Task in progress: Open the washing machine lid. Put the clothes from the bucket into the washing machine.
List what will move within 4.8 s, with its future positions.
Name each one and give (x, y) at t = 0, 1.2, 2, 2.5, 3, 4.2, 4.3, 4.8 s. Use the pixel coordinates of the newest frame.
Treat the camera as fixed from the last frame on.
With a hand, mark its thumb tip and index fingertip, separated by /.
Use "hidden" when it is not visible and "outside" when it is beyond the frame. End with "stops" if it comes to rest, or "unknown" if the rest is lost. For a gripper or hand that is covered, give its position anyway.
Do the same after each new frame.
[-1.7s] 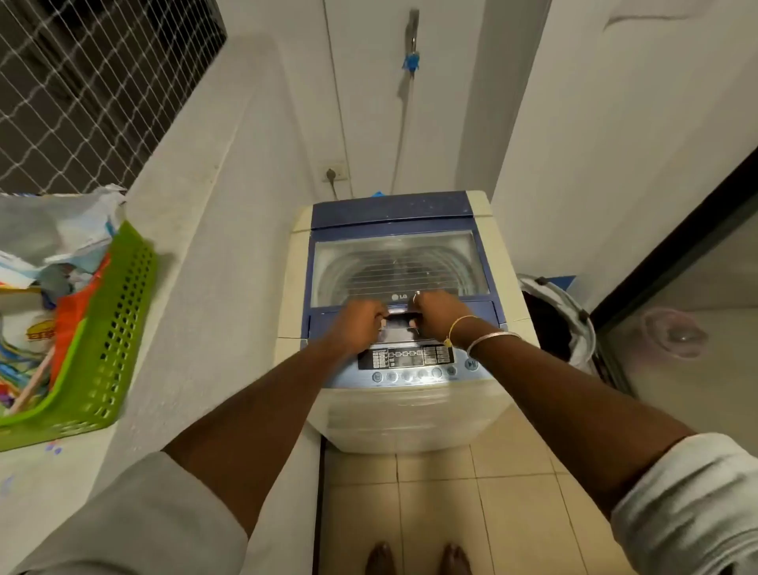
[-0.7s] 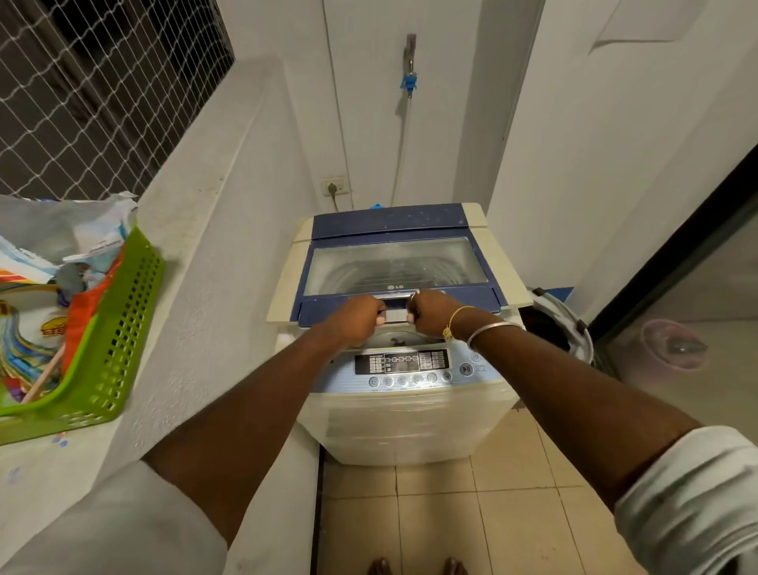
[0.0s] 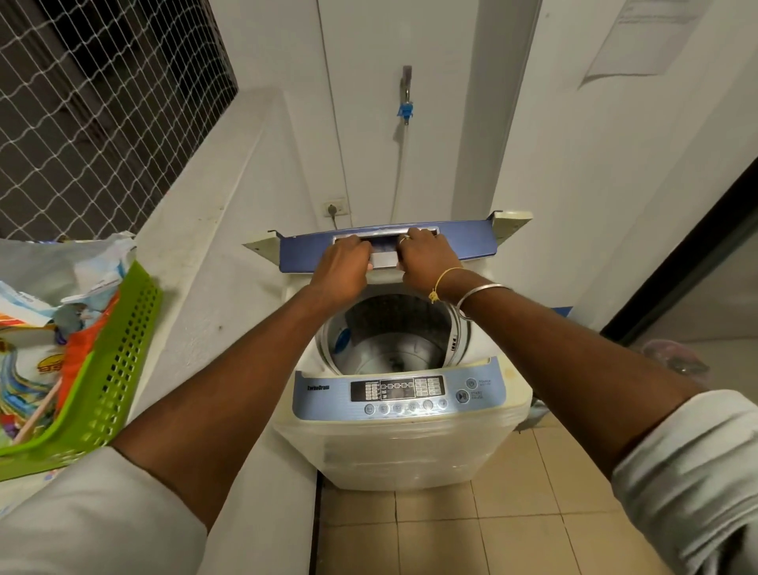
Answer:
blue and cream washing machine lid: (388, 251) (384, 218) (386, 215) (385, 218) (378, 223) stops
left hand: (363, 273)/(367, 253) (363, 218)/(366, 193) (357, 227)/(368, 189) (356, 238)/(368, 194) (370, 243)/(362, 211) (578, 301)/(562, 282) (582, 298)/(568, 285) (570, 294)/(560, 292)
right hand: (401, 266)/(401, 246) (405, 218)/(394, 196) (408, 217)/(391, 190) (413, 225)/(392, 198) (401, 243)/(404, 212) (602, 304)/(598, 283) (608, 302)/(601, 287) (595, 303)/(588, 294)

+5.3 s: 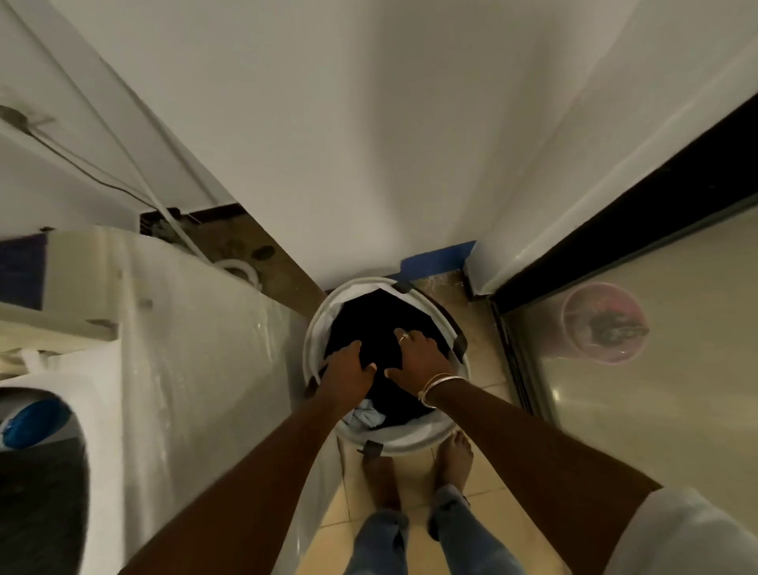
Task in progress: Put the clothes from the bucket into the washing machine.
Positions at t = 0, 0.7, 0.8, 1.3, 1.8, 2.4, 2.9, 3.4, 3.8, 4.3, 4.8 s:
black garment: (381, 350) (386, 354) (386, 350) (352, 360) outside hidden outside outside stops
left hand: (374, 367)/(363, 348) (382, 338)/(376, 334) (381, 338)/(378, 332) (326, 365)/(316, 349) unknown
right hand: (387, 370)/(400, 327) (397, 340)/(397, 329) (398, 340)/(395, 333) (347, 366)/(355, 350) unknown

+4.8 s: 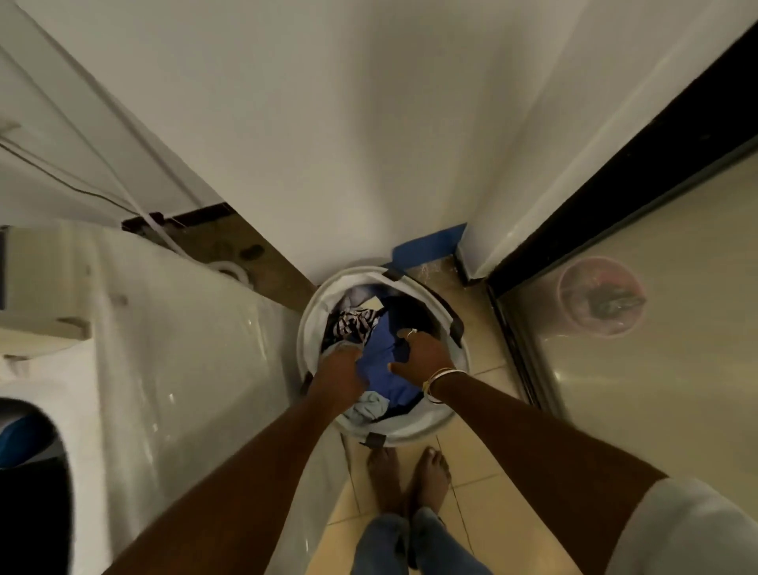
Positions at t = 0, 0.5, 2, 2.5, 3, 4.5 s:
bundle of blue and light grey clothes: (379, 368) (377, 364) (335, 321) outside outside hidden
left hand: (365, 379)/(360, 365) (372, 397)/(350, 341) (284, 401)/(271, 330) unknown
right hand: (393, 366)/(404, 338) (377, 374)/(405, 323) (357, 344)/(378, 300) unknown

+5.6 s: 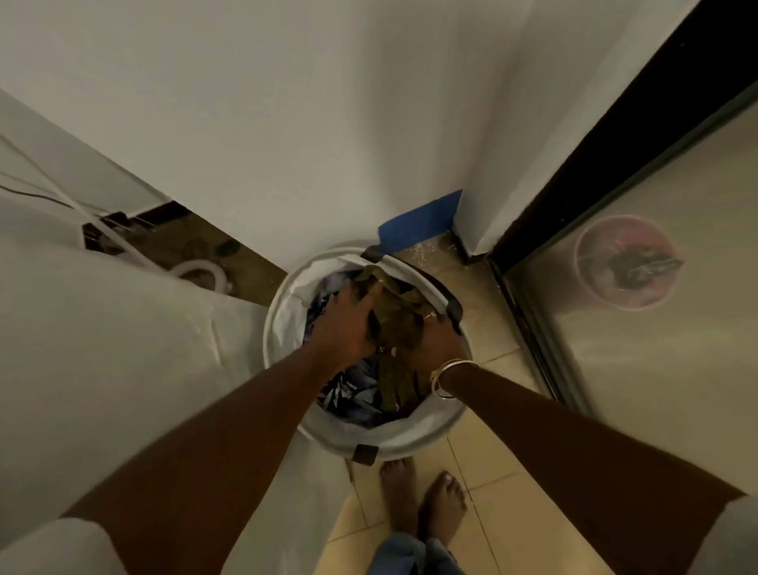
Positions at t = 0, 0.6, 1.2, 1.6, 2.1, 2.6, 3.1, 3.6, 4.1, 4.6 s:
olive brown garment: (397, 332) (399, 351) (311, 261) outside hidden outside outside (16, 514) stops
blue plaid shirt bunched with black-and-white patterned garment: (349, 385) (349, 385) (349, 385) (349, 385) (349, 385) (349, 385) (349, 385) (349, 385) (349, 385) (351, 349)
left hand: (387, 341)/(379, 280) (392, 335)/(384, 332) (248, 361)/(131, 228) unknown
right hand: (386, 344)/(409, 310) (401, 334)/(397, 330) (51, 204)/(111, 190) unknown

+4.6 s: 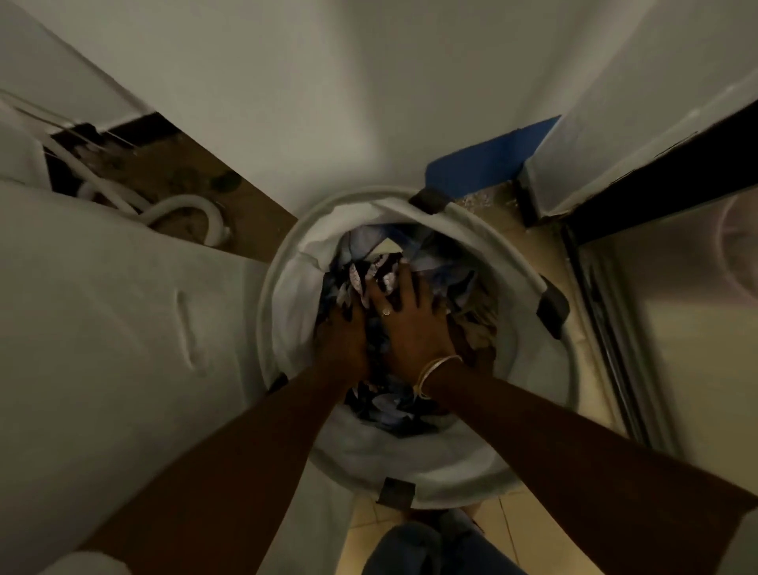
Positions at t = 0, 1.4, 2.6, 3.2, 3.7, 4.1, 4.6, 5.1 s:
blue plaid shirt bunched with black-and-white patterned garment: (381, 332) (373, 386) hidden hidden outside outside outside outside

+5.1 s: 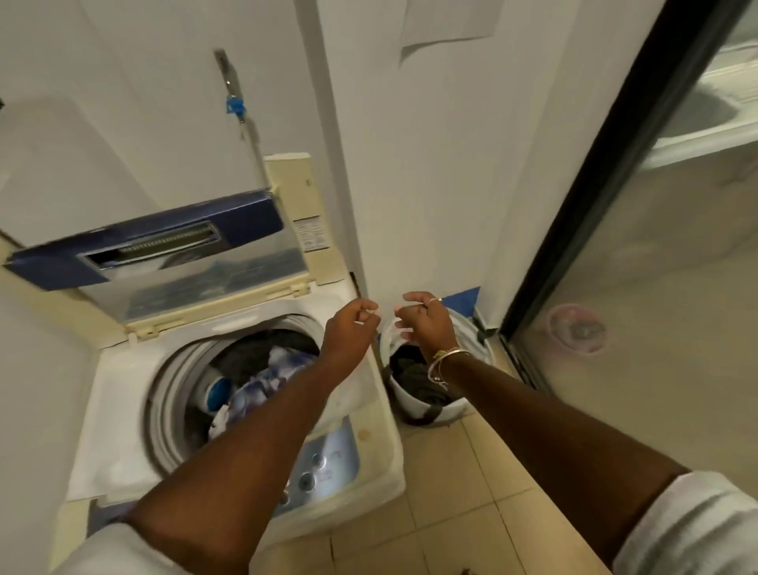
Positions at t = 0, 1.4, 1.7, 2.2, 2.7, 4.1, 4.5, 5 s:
bundle of grey-green and black clothes: (417, 377) (414, 391) (416, 393) (420, 349) (423, 287) (35, 321) (128, 346) (229, 375)
left hand: (379, 315)/(381, 309) (424, 357)/(408, 341) (414, 358)/(407, 357) (409, 310)/(406, 313) (402, 269)/(405, 267) outside (38, 328)/(32, 322) (168, 367)/(165, 358)
right hand: (401, 309)/(406, 300) (417, 384)/(437, 372) (427, 373)/(431, 371) (429, 328)/(433, 321) (441, 262)/(446, 255) outside (114, 291)/(106, 271) (233, 343)/(236, 345)

